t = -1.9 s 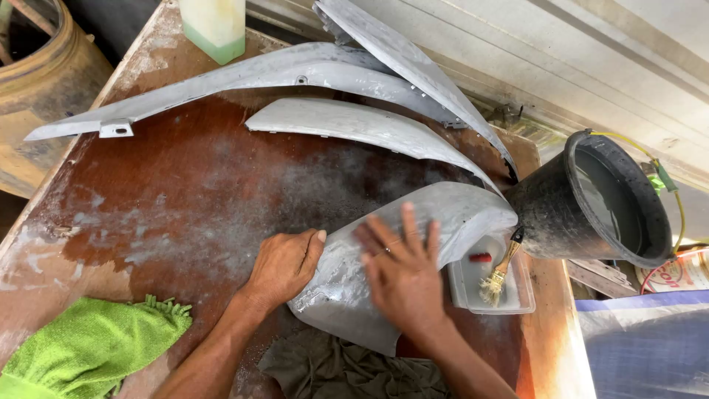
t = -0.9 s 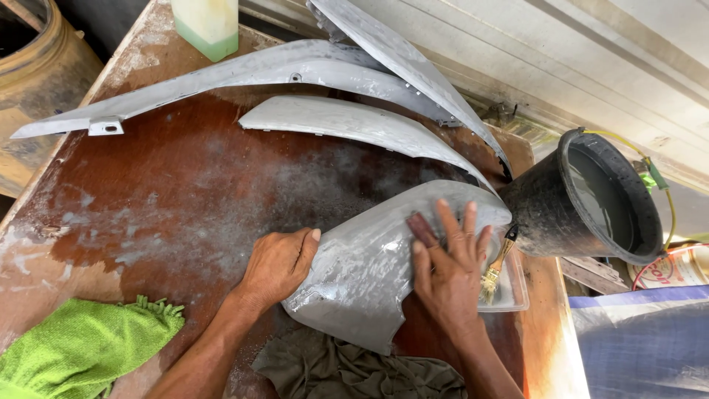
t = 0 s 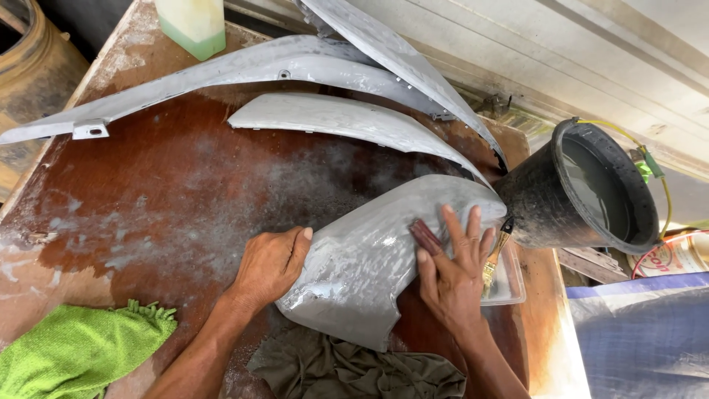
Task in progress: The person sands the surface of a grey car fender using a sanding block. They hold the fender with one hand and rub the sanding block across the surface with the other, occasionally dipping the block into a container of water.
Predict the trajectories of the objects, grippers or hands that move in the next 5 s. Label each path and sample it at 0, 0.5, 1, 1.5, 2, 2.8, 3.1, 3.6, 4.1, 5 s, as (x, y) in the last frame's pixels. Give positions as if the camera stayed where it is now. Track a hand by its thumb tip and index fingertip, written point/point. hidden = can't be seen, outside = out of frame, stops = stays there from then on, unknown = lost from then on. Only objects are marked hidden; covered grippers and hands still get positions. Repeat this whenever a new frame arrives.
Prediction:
dark red sanding block: (425, 237) (431, 239) (436, 235) (428, 248) (410, 263) (418, 248) (453, 258) (487, 260) hidden hidden
wide grey fender panel: (371, 255) (372, 254) (373, 252) (373, 252) (373, 252) (374, 252) (373, 251) (395, 231) stops
left hand: (306, 233)/(294, 262) (305, 234)/(294, 263) (306, 231)/(294, 259) (305, 233)/(293, 260) (307, 234)/(294, 263) (307, 234)/(294, 262) (305, 234)/(291, 263) (333, 250)/(348, 237) (464, 286)/(454, 275) (451, 256)/(479, 232)
right hand: (420, 249)/(416, 232) (429, 248)/(418, 235) (432, 245)/(420, 222) (422, 258)/(411, 240) (403, 271)/(396, 262) (414, 257)/(404, 235) (445, 270)/(434, 259) (480, 268)/(469, 254) (462, 259)/(464, 270) (477, 278)/(490, 288)

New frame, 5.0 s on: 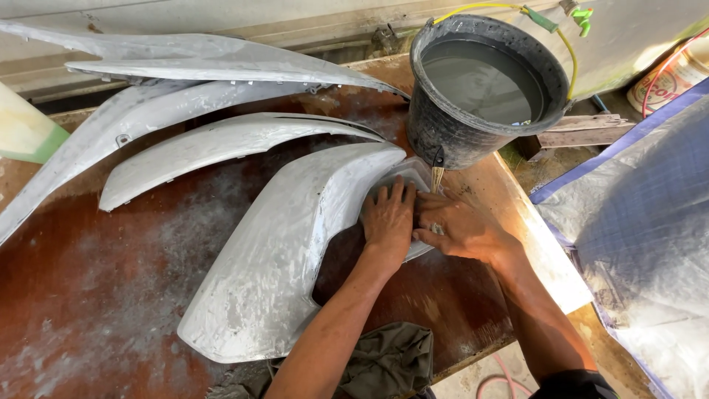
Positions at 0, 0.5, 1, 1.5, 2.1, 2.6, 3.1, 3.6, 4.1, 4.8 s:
dark red sanding block: hidden hidden (414, 196) (420, 204) (407, 201) (415, 201) (424, 201) (421, 196) (430, 195) (434, 210)
left hand: (398, 220)/(413, 184) (396, 211)/(400, 201) (405, 201)/(405, 186) (409, 197)/(405, 194) (410, 197)/(405, 184) (405, 212)/(412, 191) (405, 219)/(417, 186) (406, 224)/(415, 172) (412, 197)/(402, 171) (422, 203)/(426, 202)
right hand: (410, 238)/(431, 238) (419, 217)/(422, 222) (413, 204)/(415, 189) (417, 209)/(418, 212) (425, 214)/(413, 193) (432, 209)/(420, 188) (438, 232)/(411, 199) (428, 211)/(407, 185) (419, 208)/(407, 179) (423, 222)/(418, 231)

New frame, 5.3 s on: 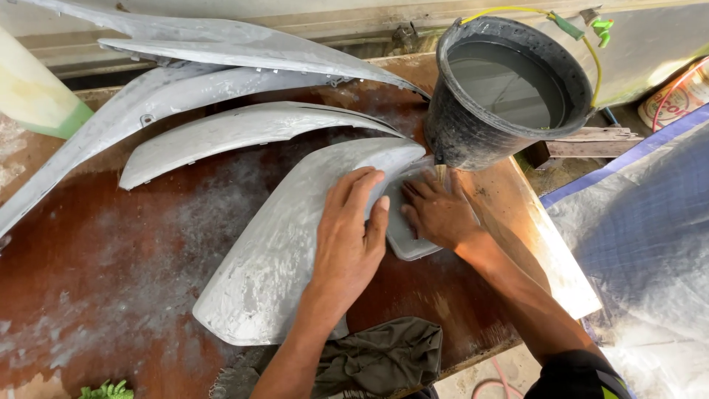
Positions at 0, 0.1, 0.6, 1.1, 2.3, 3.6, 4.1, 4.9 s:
dark red sanding block: (432, 194) (428, 192) (410, 184) (329, 207) (328, 218) (315, 225) (313, 224) (310, 268)
wide grey fender panel: (298, 232) (300, 232) (301, 240) (320, 246) (328, 252) (326, 253) stops
left hand: (385, 199)/(385, 174) (375, 203)/(376, 180) (355, 223)/(343, 187) (276, 222)/(261, 202) (251, 241)/(257, 258) (246, 242)/(249, 265) (246, 240)/(251, 266) (248, 245)/(255, 261)
right hand: (403, 208)/(411, 198) (408, 210)/(409, 196) (410, 198)/(406, 205) (325, 222)/(319, 200) (327, 234)/(315, 208) (316, 237)/(301, 217) (313, 235)/(301, 215) (308, 282)/(299, 262)

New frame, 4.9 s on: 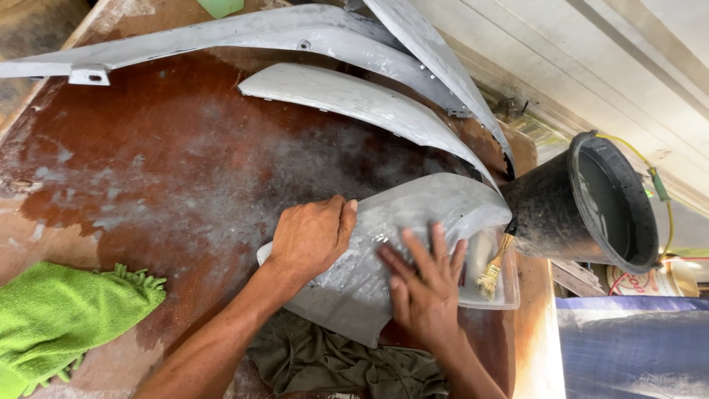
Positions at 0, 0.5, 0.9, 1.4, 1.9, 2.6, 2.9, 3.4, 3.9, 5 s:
dark red sanding block: (394, 260) (433, 240) (443, 235) (456, 210) (455, 200) (399, 220) (371, 228) (368, 228) (380, 224) (395, 261)
right hand: (392, 273)/(379, 249) (431, 250)/(420, 225) (440, 246)/(435, 219) (452, 221)/(445, 205) (453, 210)/(441, 200) (394, 231)/(387, 203) (369, 245)/(365, 215) (363, 244)/(363, 224) (375, 238)/(373, 208) (390, 277)/(384, 254)

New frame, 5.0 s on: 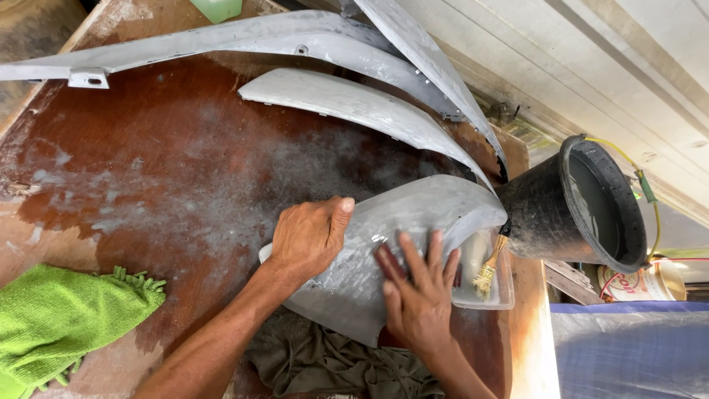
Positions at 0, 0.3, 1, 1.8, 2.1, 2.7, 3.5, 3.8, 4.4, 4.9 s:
dark red sanding block: (390, 263) (404, 242) (397, 279) (367, 285) (369, 283) (366, 263) (357, 259) (374, 237) (355, 247) (336, 263)
left hand: (348, 202)/(331, 235) (347, 201)/(330, 232) (349, 205)/(329, 237) (347, 201)/(328, 234) (316, 195)/(297, 243) (311, 206)/(301, 246) stops
right hand: (385, 279)/(379, 256) (401, 258)/(396, 238) (401, 293)/(383, 266) (363, 302)/(361, 283) (369, 300)/(366, 278) (364, 276)/(356, 246) (354, 276)/(354, 256) (372, 250)/(370, 235) (352, 264)/(353, 235) (332, 281)/(330, 246)

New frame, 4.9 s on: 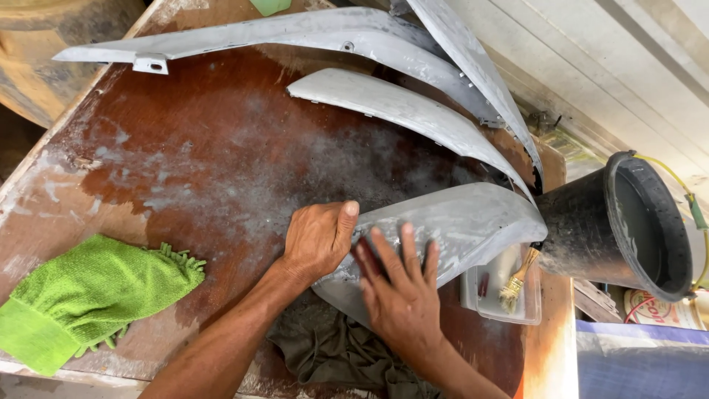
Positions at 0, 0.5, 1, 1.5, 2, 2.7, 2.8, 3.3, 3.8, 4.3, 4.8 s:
dark red sanding block: (367, 259) (363, 258) (384, 235) (409, 219) (411, 219) (397, 223) (429, 211) (406, 225) (374, 242) (375, 241) (389, 233)
right hand: (361, 277)/(362, 242) (358, 273)/(356, 243) (380, 249)/(380, 217) (403, 237)/(407, 213) (405, 232)/(405, 208) (394, 234)/(393, 221) (422, 226)/(424, 203) (400, 237)/(403, 218) (370, 262)/(371, 231) (372, 255)/(369, 229) (382, 251)/(384, 215)

